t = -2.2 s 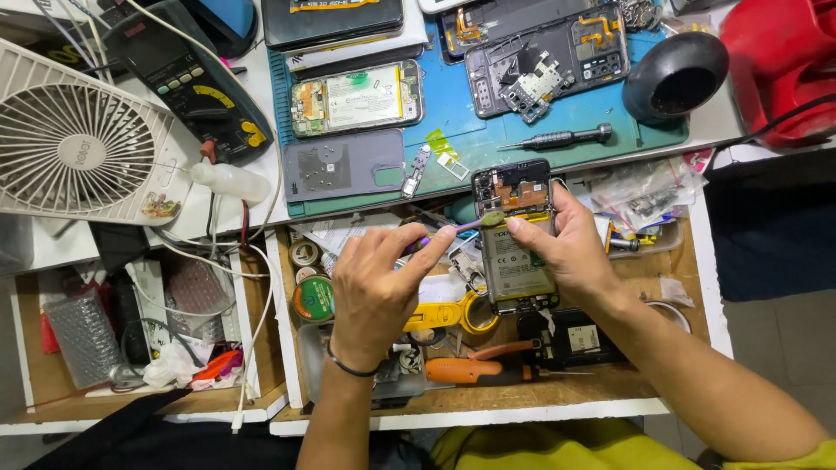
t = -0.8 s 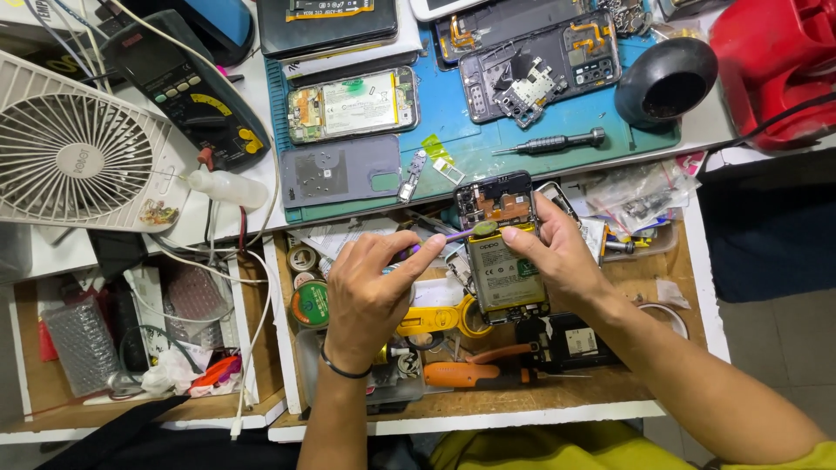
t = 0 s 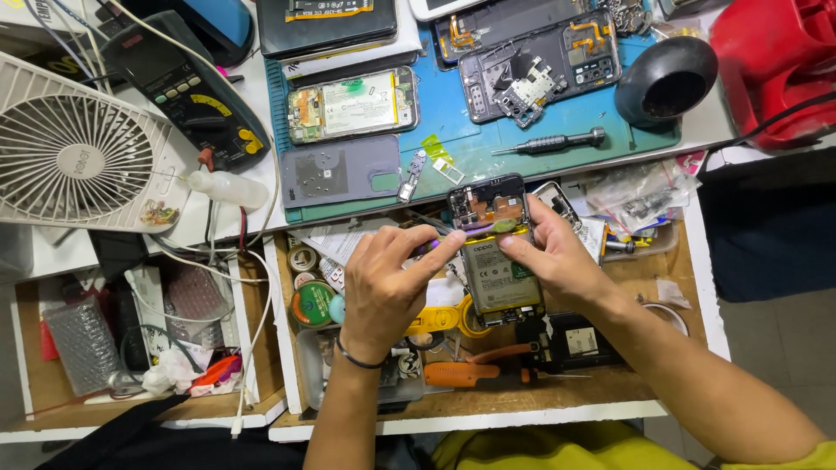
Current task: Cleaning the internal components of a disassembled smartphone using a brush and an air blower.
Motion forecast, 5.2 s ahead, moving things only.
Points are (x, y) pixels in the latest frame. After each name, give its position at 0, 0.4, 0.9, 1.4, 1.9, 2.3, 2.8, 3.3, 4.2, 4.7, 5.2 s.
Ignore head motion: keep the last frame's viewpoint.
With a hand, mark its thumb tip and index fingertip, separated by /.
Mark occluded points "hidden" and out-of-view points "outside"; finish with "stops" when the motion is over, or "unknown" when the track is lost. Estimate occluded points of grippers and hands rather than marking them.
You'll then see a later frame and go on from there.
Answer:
purple and green toothbrush: (455, 236) (438, 239) (436, 240) (440, 239) (447, 239) (442, 234) (447, 242) (458, 240) (481, 238) stops
left hand: (428, 251)/(463, 235) (410, 255)/(445, 237) (408, 257)/(440, 238) (413, 256)/(448, 236) (421, 253)/(456, 236) (415, 250)/(449, 233) (422, 259)/(453, 238) (433, 257)/(465, 238) (459, 257)/(486, 235) (447, 259)/(482, 240) (447, 262)/(483, 243)
right hand: (497, 239)/(486, 214) (498, 232)/(488, 208) (496, 234)/(485, 210) (498, 233)/(485, 209) (497, 234)/(484, 211) (499, 235)/(485, 208) (501, 231)/(485, 206) (501, 240)/(484, 206) (512, 245)/(484, 226) (519, 245)/(489, 216) (515, 236)/(481, 205)

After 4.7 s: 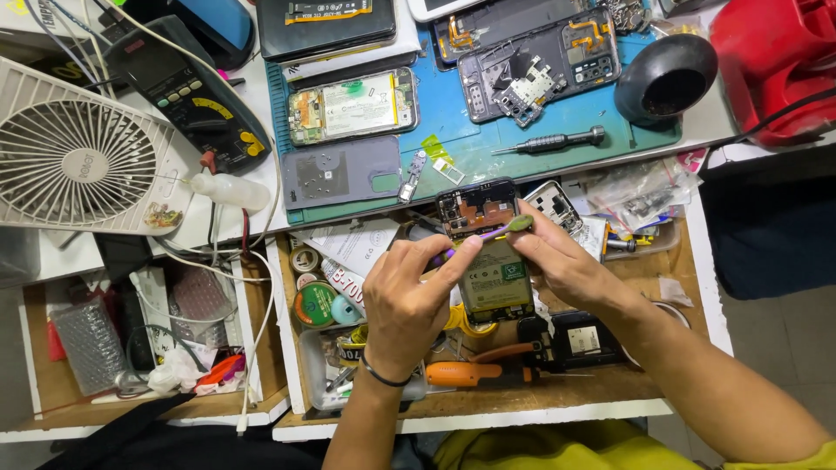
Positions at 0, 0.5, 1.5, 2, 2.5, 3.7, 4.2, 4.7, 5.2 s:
opened smartphone with yellow-edged battery: (489, 252) (488, 248) (502, 236) (516, 218) (508, 198) (519, 249) stops
purple and green toothbrush: (474, 240) (478, 242) (443, 250) (418, 250) (396, 222) (458, 236) (420, 240) (443, 236) (460, 239)
left hand: (445, 259)/(480, 240) (445, 262)/(481, 243) (410, 262)/(442, 242) (402, 270)/(407, 244) (461, 239)/(423, 239) (497, 260)/(467, 258) (469, 251)/(438, 259) (423, 254)/(439, 234) (442, 259)/(460, 232)
right hand: (518, 244)/(488, 215) (513, 236)/(479, 205) (513, 222)/(500, 190) (532, 201)/(528, 187) (597, 182)/(530, 188) (514, 214)/(507, 206) (528, 206)/(514, 206) (513, 213)/(507, 215) (514, 220)/(511, 210)

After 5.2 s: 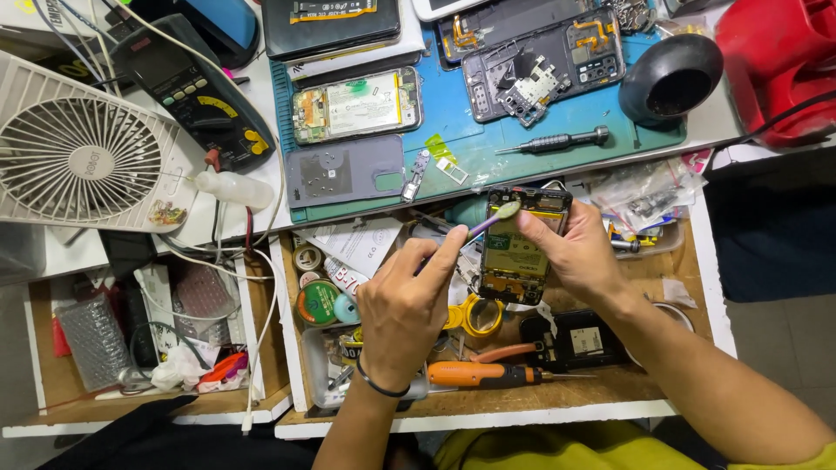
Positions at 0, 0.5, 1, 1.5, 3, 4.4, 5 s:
opened smartphone with yellow-edged battery: (521, 245) (520, 246) (520, 249) (521, 258) (519, 261) (559, 181) (468, 199)
purple and green toothbrush: (464, 238) (461, 241) (456, 240) (452, 243) (455, 244) (451, 269) (378, 262)
left hand: (446, 257)/(464, 231) (443, 260)/(462, 236) (437, 259)/(455, 232) (419, 254)/(445, 233) (427, 259)/(453, 237) (507, 285)/(468, 280) (433, 238)/(398, 259)
right hand: (518, 219)/(514, 210) (516, 224)/(513, 215) (519, 227)/(514, 220) (513, 222)/(544, 239) (506, 237)/(501, 226) (621, 166)/(584, 140) (597, 188)/(535, 164)

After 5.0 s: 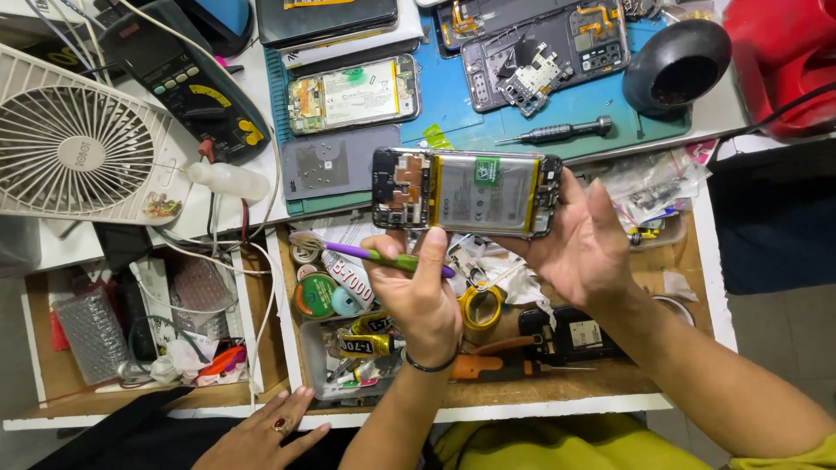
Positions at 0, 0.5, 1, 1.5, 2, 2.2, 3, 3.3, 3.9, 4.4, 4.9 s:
opened smartphone with yellow-edged battery: (466, 192) (512, 212) (616, 186) (604, 182) (570, 171) (550, 176) (555, 171) (561, 165) (513, 220) (496, 241) (496, 247)
purple and green toothbrush: (374, 256) (399, 217) (522, 255) (518, 270) (514, 286) (514, 286) (514, 286) (514, 286) hidden hidden hidden
teal rubber bulb air blower: (470, 208) (470, 208) (470, 208) (470, 208) (492, 213) (485, 214) (446, 223) (405, 240) hidden hidden hidden
left hand: (430, 232)/(395, 253) (453, 214)/(428, 229) (507, 272)/(515, 245) (560, 282)/(561, 283) (469, 211)/(485, 189) (482, 226)/(487, 193) (450, 229)/(471, 199) (424, 254)/(422, 206) (426, 241)/(373, 187) (443, 207)/(406, 199) (459, 216)/(426, 222)
right hand: (597, 181)/(534, 156) (519, 221)/(499, 201) (631, 197)/(586, 192) (619, 196)/(573, 187) (575, 187)/(546, 168) (547, 190)/(534, 182) (548, 179)/(540, 166) (559, 173)/(547, 161) (510, 226)/(493, 220) (489, 251)/(471, 228) (489, 256)/(467, 235)

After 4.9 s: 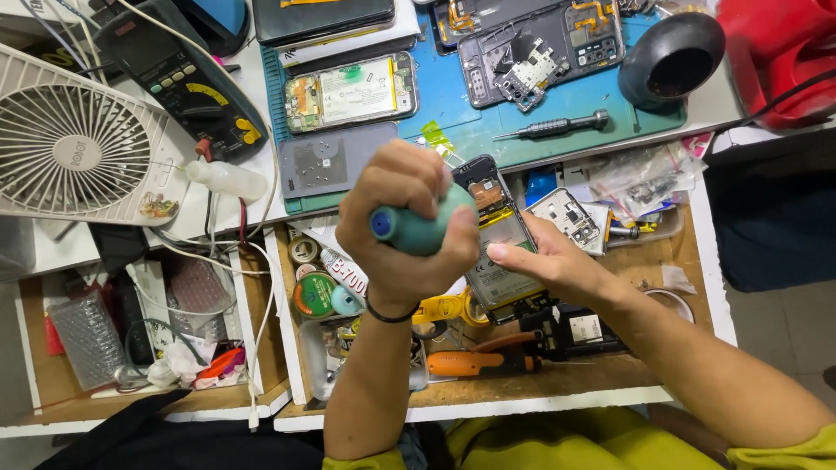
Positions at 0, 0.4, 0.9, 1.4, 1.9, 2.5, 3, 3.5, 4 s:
opened smartphone with yellow-edged battery: (498, 240) (500, 247) (498, 241) (498, 244) (506, 266) (494, 264) (499, 269) (501, 236) (540, 182)
teal rubber bulb air blower: (426, 221) (441, 220) (425, 240) (420, 229) (446, 225) (426, 239) (420, 254) (441, 238) (483, 255)
left hand: (464, 206)/(430, 212) (478, 216)/(450, 215) (450, 214)/(424, 251) (456, 216)/(420, 219) (492, 224)/(460, 198) (452, 212)/(426, 243) (458, 249)/(421, 234) (465, 224)/(445, 251) (523, 259)/(494, 245)
right hand: (491, 249)/(468, 229) (491, 256)/(480, 249) (490, 253)/(467, 233) (490, 255)/(469, 237) (486, 266)/(459, 236) (483, 274)/(463, 264) (484, 282)/(457, 253) (500, 251)/(477, 233) (536, 208)/(518, 171)

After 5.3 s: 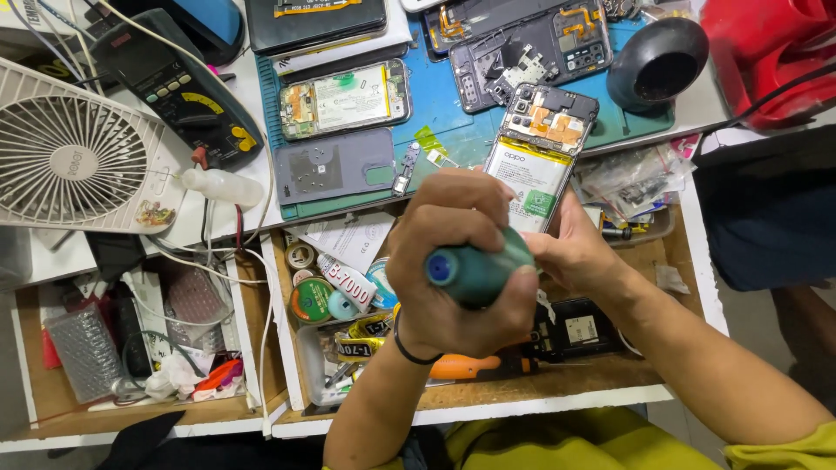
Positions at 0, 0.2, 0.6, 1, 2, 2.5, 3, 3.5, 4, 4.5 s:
teal rubber bulb air blower: (478, 269) (481, 270) (466, 258) (472, 260) (475, 257) (463, 255) (495, 263) (483, 248) (471, 279) (502, 271)
left hand: (524, 269)/(493, 239) (507, 249)/(478, 278) (496, 232)/(458, 272) (506, 239)/(470, 267) (507, 230)/(475, 265) (456, 238)/(419, 265) (534, 260)/(503, 249) (520, 237)/(493, 249) (515, 271)/(487, 269) (557, 264)/(515, 259)
right hand: (513, 238)/(506, 170) (516, 237)/(495, 167) (506, 242)/(513, 168) (515, 239)/(493, 170) (509, 232)/(519, 160) (513, 225)/(523, 161) (513, 230)/(497, 160) (518, 228)/(507, 168) (511, 236)/(489, 169) (511, 234)/(513, 165)

